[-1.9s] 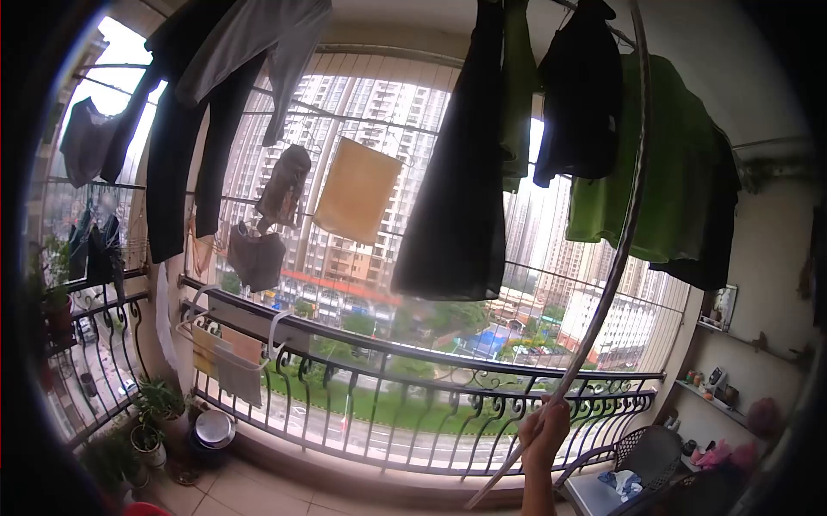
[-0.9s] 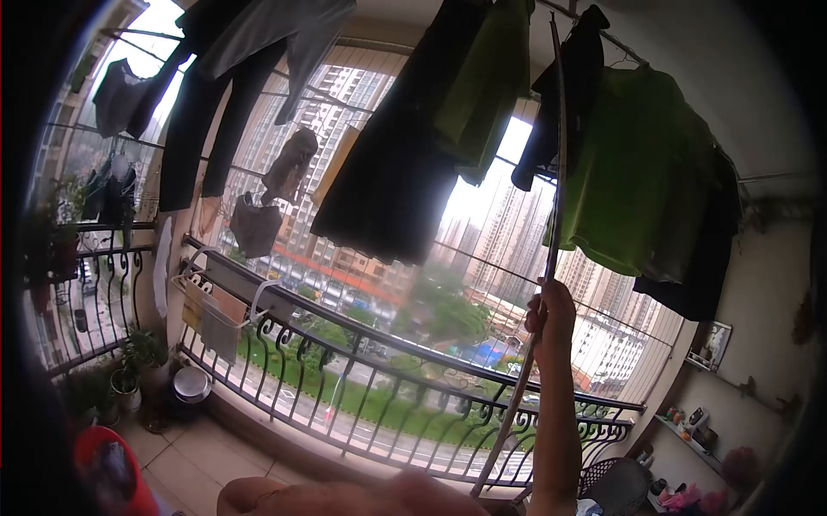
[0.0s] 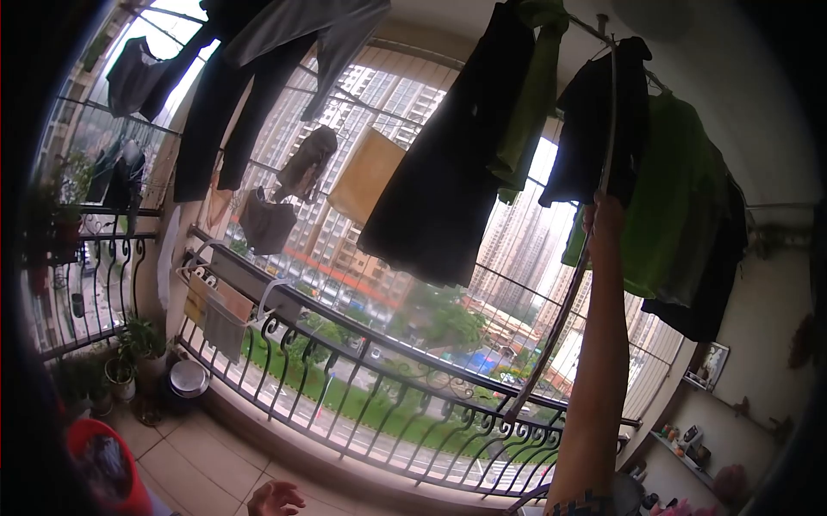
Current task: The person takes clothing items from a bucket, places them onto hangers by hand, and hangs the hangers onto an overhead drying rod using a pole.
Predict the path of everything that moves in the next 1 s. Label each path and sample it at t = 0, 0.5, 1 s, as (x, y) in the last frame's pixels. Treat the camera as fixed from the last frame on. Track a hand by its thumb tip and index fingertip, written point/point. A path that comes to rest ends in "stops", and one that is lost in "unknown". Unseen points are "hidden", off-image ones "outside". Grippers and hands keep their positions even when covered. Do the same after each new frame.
long metal clothes pole: (593, 226) (600, 230) (620, 237)
black top on hanger: (600, 126) (622, 118) (641, 142)
left hand: (267, 485)/(293, 487) (257, 490)/(278, 494) (255, 495)/(276, 500)
right hand: (599, 192)/(594, 201) (606, 171)/(603, 182) (624, 188)/(629, 196)

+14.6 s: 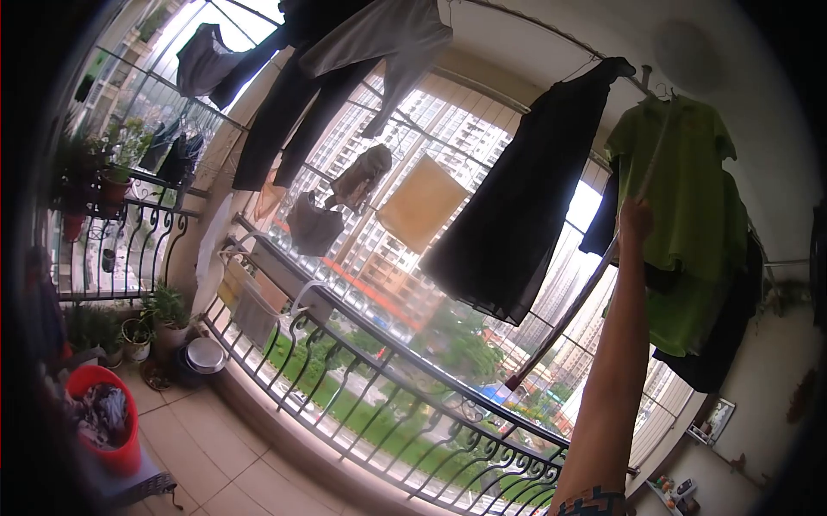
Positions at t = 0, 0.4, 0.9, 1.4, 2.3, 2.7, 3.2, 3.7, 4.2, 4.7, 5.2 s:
long metal clothes pole: hidden hidden hidden hidden (402, 316) (252, 363) (203, 402) (285, 388) (318, 390) (307, 374) (295, 374)

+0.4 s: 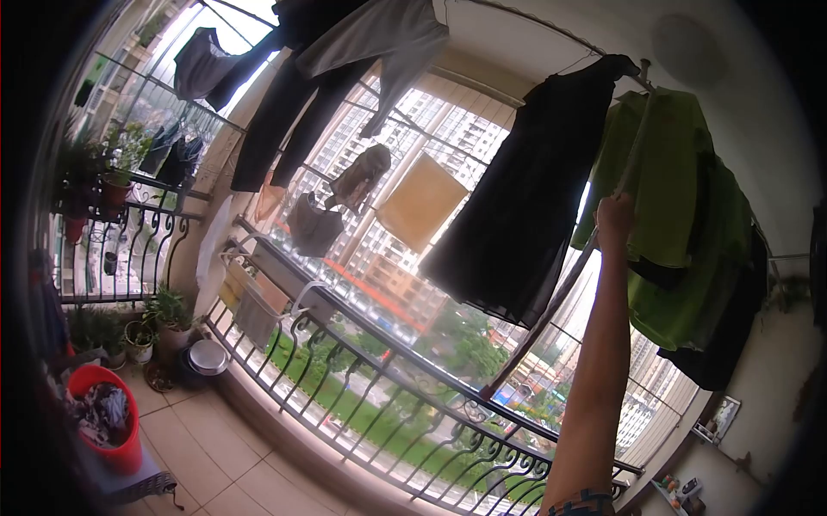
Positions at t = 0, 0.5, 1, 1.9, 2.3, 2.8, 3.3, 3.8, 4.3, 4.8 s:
long metal clothes pole: hidden hidden hidden (399, 314) (250, 363) (200, 400) (284, 388) (318, 390) (308, 375) (297, 375)

